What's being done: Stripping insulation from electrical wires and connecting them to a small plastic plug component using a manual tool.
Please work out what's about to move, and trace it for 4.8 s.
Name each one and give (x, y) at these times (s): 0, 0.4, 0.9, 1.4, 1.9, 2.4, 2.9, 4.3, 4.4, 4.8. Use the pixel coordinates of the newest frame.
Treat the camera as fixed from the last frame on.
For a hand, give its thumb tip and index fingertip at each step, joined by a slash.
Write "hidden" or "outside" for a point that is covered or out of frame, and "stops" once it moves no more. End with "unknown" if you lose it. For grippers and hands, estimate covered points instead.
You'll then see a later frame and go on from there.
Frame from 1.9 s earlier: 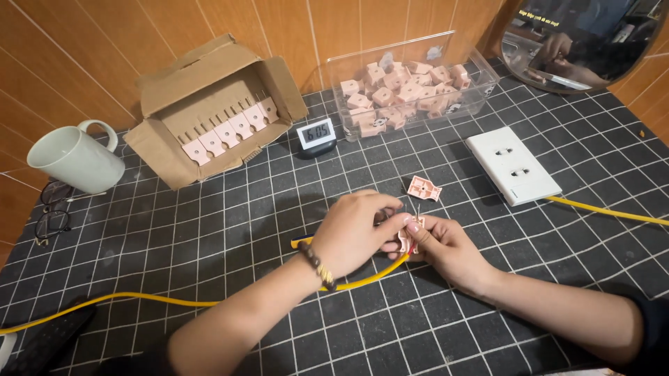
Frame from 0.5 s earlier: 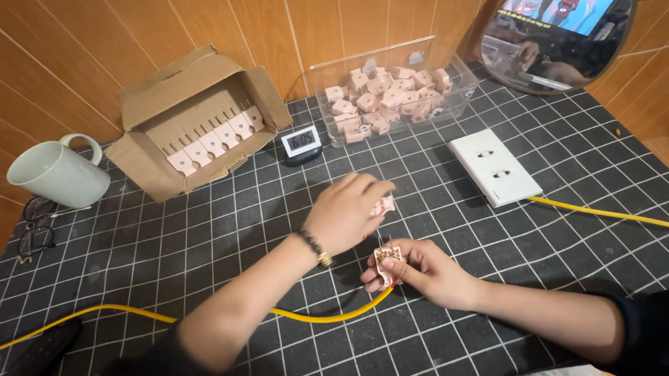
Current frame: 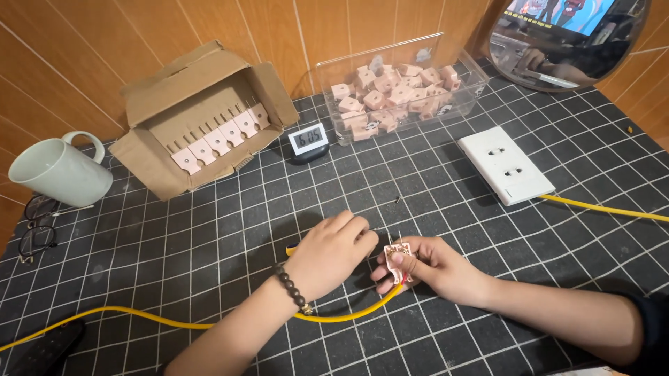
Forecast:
pink plug body with prongs: (399, 262) (399, 259) (406, 247) (405, 247) (407, 247) (405, 241) (410, 242) (401, 338) (401, 284) (401, 249)
pink plug cover: (382, 224) (371, 241) (358, 262) (364, 233) (397, 248) (398, 240) (406, 240) (394, 338) (394, 284) (398, 245)
yellow plug cable: (188, 325) (192, 323) (192, 317) (191, 317) (195, 316) (196, 311) (196, 311) (191, 320) (190, 322) (190, 311)
left hand: (368, 246)/(361, 245) (357, 281)/(365, 243) (353, 272)/(360, 250) (365, 248)/(367, 219) (396, 268)/(400, 246) (392, 260)/(401, 247) (404, 275)/(406, 242) (338, 276)/(350, 272) (349, 266)/(354, 261) (393, 268)/(393, 263)
right hand: (391, 256)/(377, 266) (391, 250)/(376, 260) (400, 239)/(382, 244) (398, 238)/(381, 243) (401, 246)/(387, 247) (408, 252)/(385, 239) (397, 253)/(386, 251) (405, 340)/(377, 323) (392, 308)/(377, 278) (393, 272)/(381, 235)

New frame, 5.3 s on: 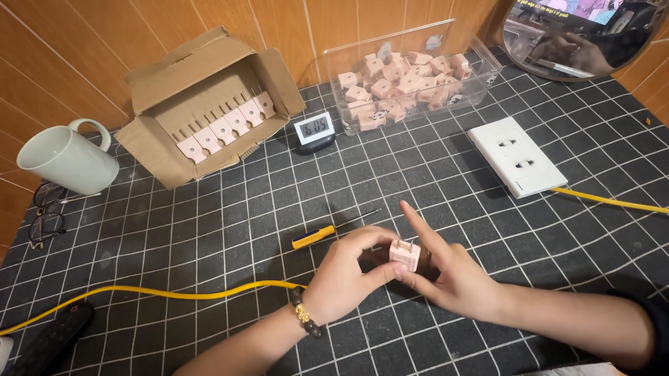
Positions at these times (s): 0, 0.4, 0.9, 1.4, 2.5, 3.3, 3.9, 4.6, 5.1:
pink plug body with prongs: (405, 255) (384, 236) (391, 244) (404, 259) (424, 207) (418, 203) (417, 206) (409, 214) (409, 215)
pink plug cover: (403, 259) (384, 239) (391, 247) (402, 262) (425, 208) (419, 204) (417, 207) (407, 216) (407, 217)
yellow plug cable: (199, 296) (192, 293) (195, 295) (198, 304) (202, 289) (205, 282) stops
yellow and blue screwdriver: (314, 236) (314, 236) (314, 236) (314, 236) (319, 235) (340, 234) (351, 246) (371, 263) (361, 260)
small dark screw: hidden hidden hidden hidden hidden (420, 205) (415, 209) (404, 220) (405, 222)
left hand: (403, 266)/(402, 245) (389, 241)/(386, 226) (393, 251)/(390, 230) (404, 267)/(401, 243) (314, 243)/(323, 224) (363, 239)/(354, 224) (366, 239)/(362, 239) (370, 262)/(386, 251) (375, 262)/(378, 274)
right hand: (400, 277)/(405, 204) (435, 245)/(428, 234) (419, 245)/(425, 242) (410, 253)/(402, 260) (420, 208)/(411, 208) (416, 217)/(408, 205) (413, 221)/(411, 211) (405, 234)/(412, 226) (405, 234)/(412, 227)

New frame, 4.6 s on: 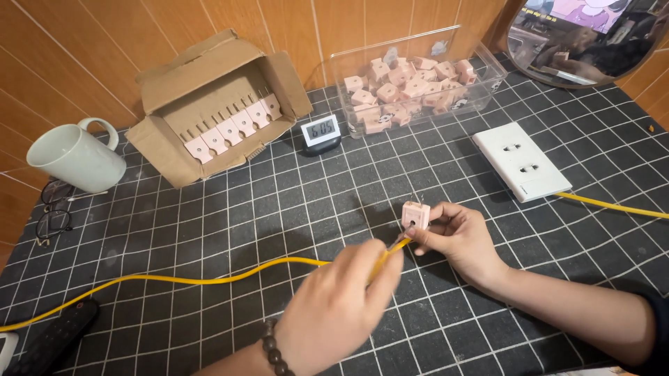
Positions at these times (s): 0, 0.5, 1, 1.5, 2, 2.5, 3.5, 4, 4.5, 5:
pink plug body with prongs: (415, 216) (414, 218) (415, 216) (414, 215) (413, 217) (411, 219) (418, 210) (414, 264) (389, 234) (386, 242)
pink plug cover: (413, 218) (412, 220) (413, 218) (412, 217) (411, 219) (409, 221) (418, 210) (416, 268) (391, 237) (387, 244)
yellow plug cable: (209, 281) (208, 280) (208, 279) (209, 279) (209, 279) (209, 278) (211, 281) (206, 281) (196, 283) (204, 297)
yellow and blue screwdriver: (378, 264) (369, 261) (379, 256) (368, 264) (377, 261) (371, 263) (314, 210) stops
white power socket with yellow cord: (522, 161) (522, 161) (522, 161) (522, 161) (522, 161) (522, 161) (522, 161) (522, 161) (519, 161) (414, 259)
small dark screw: (412, 222) (412, 224) (413, 222) (412, 222) (410, 223) (408, 224) (417, 208) hidden hidden hidden
left hand: (377, 264)/(394, 252) (383, 263)/(385, 276) (394, 264)/(371, 253) (382, 260)/(386, 269) (400, 275)/(388, 245) (384, 269)/(388, 265) (402, 272)/(412, 261) (407, 276)/(419, 243) (385, 243)/(389, 223) (392, 251)/(387, 241)
right hand: (411, 236)/(418, 229) (410, 237)/(417, 230) (411, 235)/(417, 228) (410, 232)/(415, 228) (410, 235)/(414, 230) (408, 235)/(413, 231) (428, 217)/(414, 181) (423, 258)/(400, 274) (487, 171)/(550, 155) (413, 298)/(395, 228)

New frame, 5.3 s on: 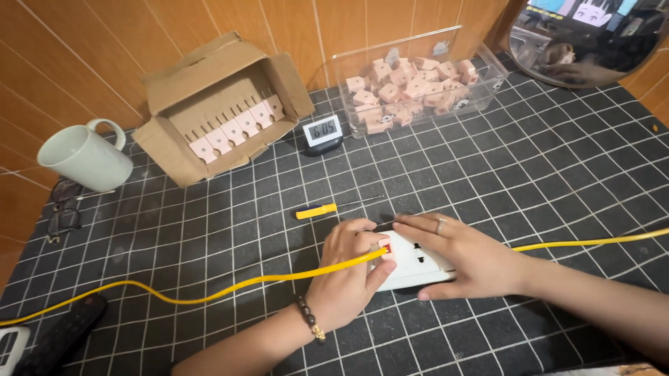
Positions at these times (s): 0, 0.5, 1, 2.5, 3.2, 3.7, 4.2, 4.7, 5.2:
left hand: (391, 262)/(385, 241) (391, 308)/(380, 232) (390, 301)/(383, 238) (389, 299)/(384, 240) (392, 300)/(376, 226) (390, 299)/(385, 239) (390, 299)/(381, 229) stops
right hand: (418, 300)/(395, 227) (427, 291)/(407, 220) (426, 289)/(400, 236) (426, 290)/(401, 234) (426, 290)/(404, 225) (427, 291)/(403, 230) (427, 292)/(409, 218) stops

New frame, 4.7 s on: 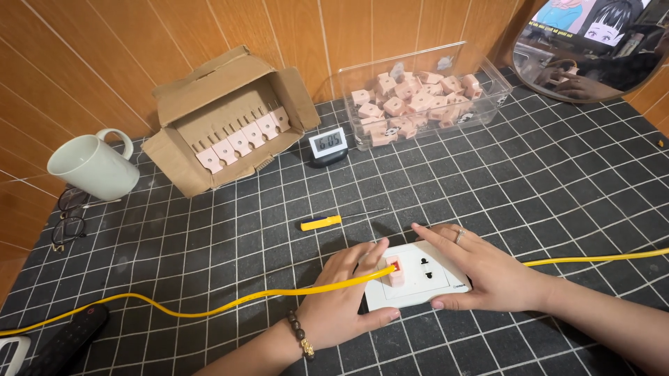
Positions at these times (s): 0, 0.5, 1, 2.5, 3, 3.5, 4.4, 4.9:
left hand: (396, 314)/(387, 242) (397, 313)/(386, 242) (396, 314)/(387, 242) (397, 313)/(386, 241) (396, 313)/(386, 242) (396, 314)/(391, 253) stops
right hand: (432, 307)/(415, 227) (432, 307)/(416, 227) (433, 309)/(414, 237) (432, 307)/(414, 230) (433, 307)/(413, 233) (433, 307)/(408, 241) stops

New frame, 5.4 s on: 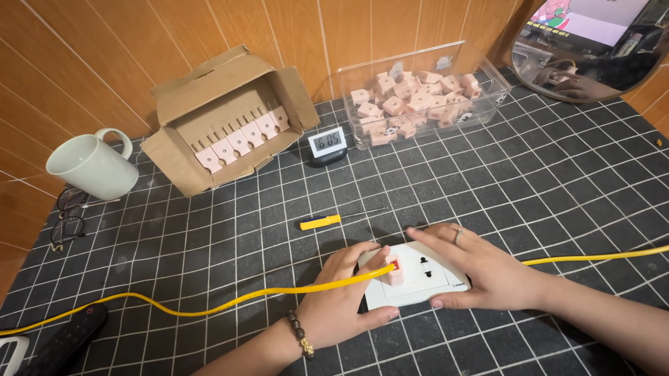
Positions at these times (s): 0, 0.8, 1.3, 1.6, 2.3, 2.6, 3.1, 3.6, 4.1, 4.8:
left hand: (394, 311)/(390, 250) (394, 312)/(390, 251) (394, 312)/(390, 252) (395, 312)/(383, 238) (394, 312)/(390, 253) (394, 312)/(387, 243) (394, 312)/(391, 254) (394, 312)/(391, 254) (394, 313)/(390, 252) (393, 312)/(388, 249)
right hand: (432, 305)/(411, 231) (432, 305)/(407, 243) (432, 305)/(408, 244) (432, 306)/(414, 227) (432, 305)/(408, 245) stops

